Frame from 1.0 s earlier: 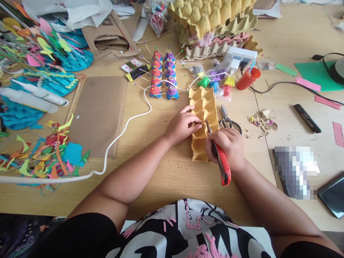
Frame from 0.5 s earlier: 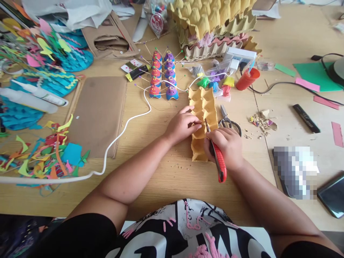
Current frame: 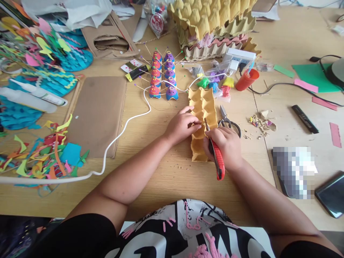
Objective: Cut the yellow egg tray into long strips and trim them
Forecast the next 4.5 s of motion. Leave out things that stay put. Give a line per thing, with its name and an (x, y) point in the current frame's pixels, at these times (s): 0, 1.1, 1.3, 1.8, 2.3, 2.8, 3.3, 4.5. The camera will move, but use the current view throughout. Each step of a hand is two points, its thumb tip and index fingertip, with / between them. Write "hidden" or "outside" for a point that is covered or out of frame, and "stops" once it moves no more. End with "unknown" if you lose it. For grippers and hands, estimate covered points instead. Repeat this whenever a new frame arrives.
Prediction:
red utility knife: (216, 153) (220, 153) (219, 152) (218, 152) (219, 152) (215, 158) (231, 146) (223, 154)
right hand: (209, 137)/(208, 141) (205, 138)/(208, 136) (204, 139)/(208, 137) (207, 137)/(206, 138) (207, 136)/(207, 137) (206, 139)/(206, 144) (214, 132)/(215, 132) (210, 138)/(212, 140)

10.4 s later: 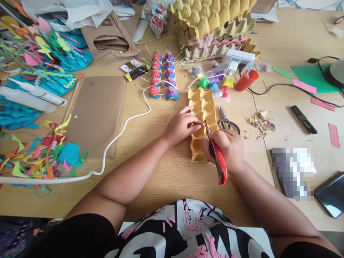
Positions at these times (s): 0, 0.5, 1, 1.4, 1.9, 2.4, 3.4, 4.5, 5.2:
red utility knife: (218, 157) (214, 156) (211, 152) (211, 153) (216, 155) (213, 156) (216, 156) (217, 150) (217, 151)

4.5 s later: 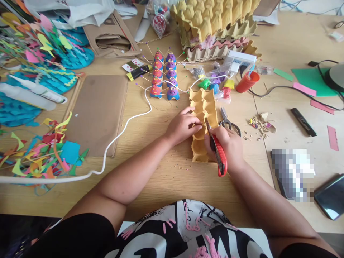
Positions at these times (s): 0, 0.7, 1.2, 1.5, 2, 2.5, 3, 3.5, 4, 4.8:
red utility knife: (218, 150) (218, 152) (217, 150) (225, 157) (230, 166) (225, 160) (222, 158) (217, 158) stops
right hand: (209, 133)/(210, 137) (209, 134)/(210, 138) (209, 135)/(210, 138) (213, 137)/(214, 142) (213, 144)/(216, 148) (213, 140)/(213, 143) (211, 140)/(211, 143) (210, 140)/(211, 146) stops

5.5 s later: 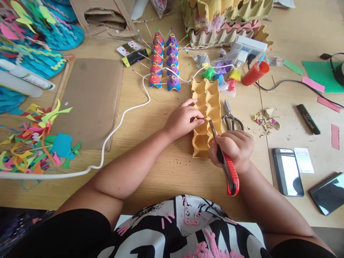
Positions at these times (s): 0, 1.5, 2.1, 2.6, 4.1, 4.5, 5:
red utility knife: (226, 163) (223, 157) (218, 153) (220, 148) (229, 158) (225, 155) (218, 153)
right hand: (215, 142)/(218, 148) (214, 137)/(214, 140) (213, 135)/(213, 142) (212, 130)/(212, 137) (217, 137)/(218, 140) (213, 137)/(214, 138) (212, 137)/(212, 142)

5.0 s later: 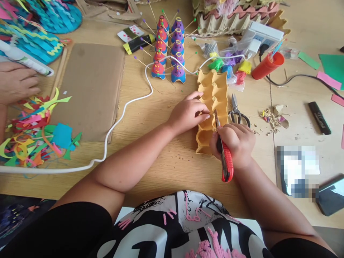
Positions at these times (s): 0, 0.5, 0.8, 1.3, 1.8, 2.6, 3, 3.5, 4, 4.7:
red utility knife: (224, 150) (229, 148) (225, 145) (224, 141) (222, 150) (224, 148) (227, 148) (225, 146) (226, 144) (226, 143)
right hand: (218, 133)/(218, 138) (219, 130)/(220, 137) (218, 129)/(219, 134) (217, 125)/(217, 129) (217, 131)/(216, 135) (216, 138)/(215, 131) (215, 136)/(216, 129) stops

